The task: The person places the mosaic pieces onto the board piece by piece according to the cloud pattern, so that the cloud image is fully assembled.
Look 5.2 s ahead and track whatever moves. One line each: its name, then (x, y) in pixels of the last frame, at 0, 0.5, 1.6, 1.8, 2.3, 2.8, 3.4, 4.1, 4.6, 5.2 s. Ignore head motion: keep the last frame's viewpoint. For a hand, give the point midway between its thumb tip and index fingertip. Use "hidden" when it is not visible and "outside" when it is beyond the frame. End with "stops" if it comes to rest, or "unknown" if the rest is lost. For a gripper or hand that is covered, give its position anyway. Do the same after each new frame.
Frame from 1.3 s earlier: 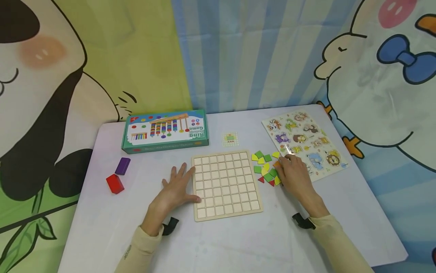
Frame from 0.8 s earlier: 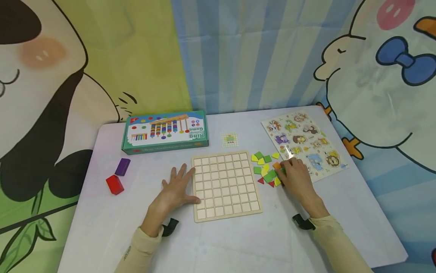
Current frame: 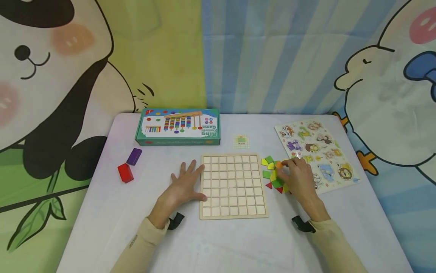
orange square tile: (279, 165) (243, 160) (230, 167) stops
yellow mosaic tile: (286, 162) (286, 162) (286, 162) (286, 162) (286, 162) (287, 161) (287, 161) (288, 163) (286, 160) (260, 157)
right hand: (279, 168) (244, 162) (231, 167) (231, 168) (233, 168) (258, 162) (284, 162) (286, 165) (282, 162) (256, 158)

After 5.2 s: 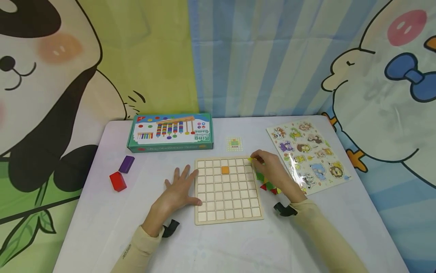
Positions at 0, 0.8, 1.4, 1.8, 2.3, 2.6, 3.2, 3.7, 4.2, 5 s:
yellow mosaic tile: (253, 159) (234, 168) stops
yellow mosaic tile: (258, 164) (258, 164) (258, 164) (258, 164) (258, 164) (258, 164) (258, 164) (258, 164) (260, 164) (244, 174)
right hand: (250, 161) (233, 170) (232, 172) (237, 170) (256, 166) (268, 165) (256, 165) (255, 165) (256, 166) (241, 175)

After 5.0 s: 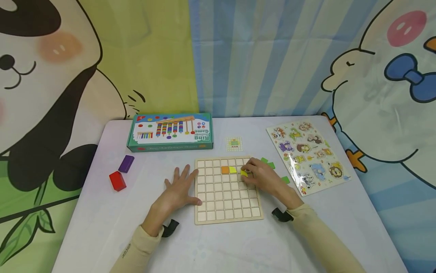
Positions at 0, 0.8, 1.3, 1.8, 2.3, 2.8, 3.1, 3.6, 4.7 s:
right hand: (240, 175) (238, 179) (237, 179) (240, 177) (255, 172) (268, 172) (270, 176) (270, 174) (266, 175)

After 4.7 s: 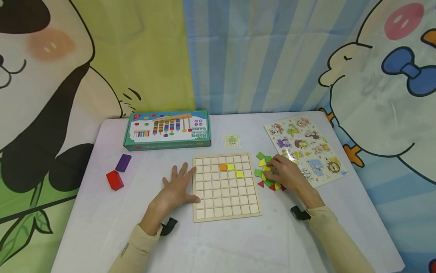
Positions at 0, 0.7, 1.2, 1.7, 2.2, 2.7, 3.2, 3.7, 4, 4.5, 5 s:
yellow mosaic tile: (267, 169) (243, 179) (240, 182) stops
green square tile: (268, 159) (268, 159) (268, 159) (268, 159) (268, 159) (268, 159) (269, 160) (269, 160) (263, 160) (235, 169) (231, 174)
right hand: (264, 172) (242, 181) (238, 184) (238, 184) (247, 177) (264, 164) (268, 162) (269, 163) (264, 163) (235, 172) (231, 176)

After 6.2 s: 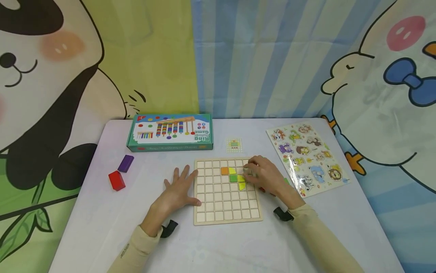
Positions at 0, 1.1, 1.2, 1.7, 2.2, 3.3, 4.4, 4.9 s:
green square tile: hidden (262, 160) (262, 160) (262, 158) (251, 160) (234, 186) stops
right hand: (243, 173) (261, 163) (260, 163) (260, 161) (250, 164) (232, 188) (232, 188) (245, 179)

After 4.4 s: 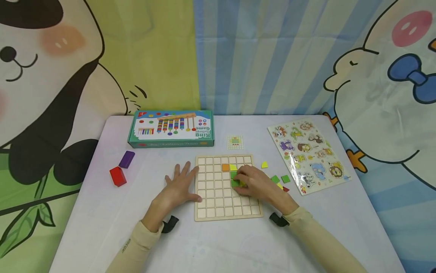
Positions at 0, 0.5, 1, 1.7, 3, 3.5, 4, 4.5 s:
green square tile: (285, 179) hidden hidden (286, 178) (269, 169) (240, 169) (228, 175) (226, 176)
right hand: (232, 185) (245, 176) (273, 172) (286, 182) (269, 172) (240, 172) (226, 176) (224, 177)

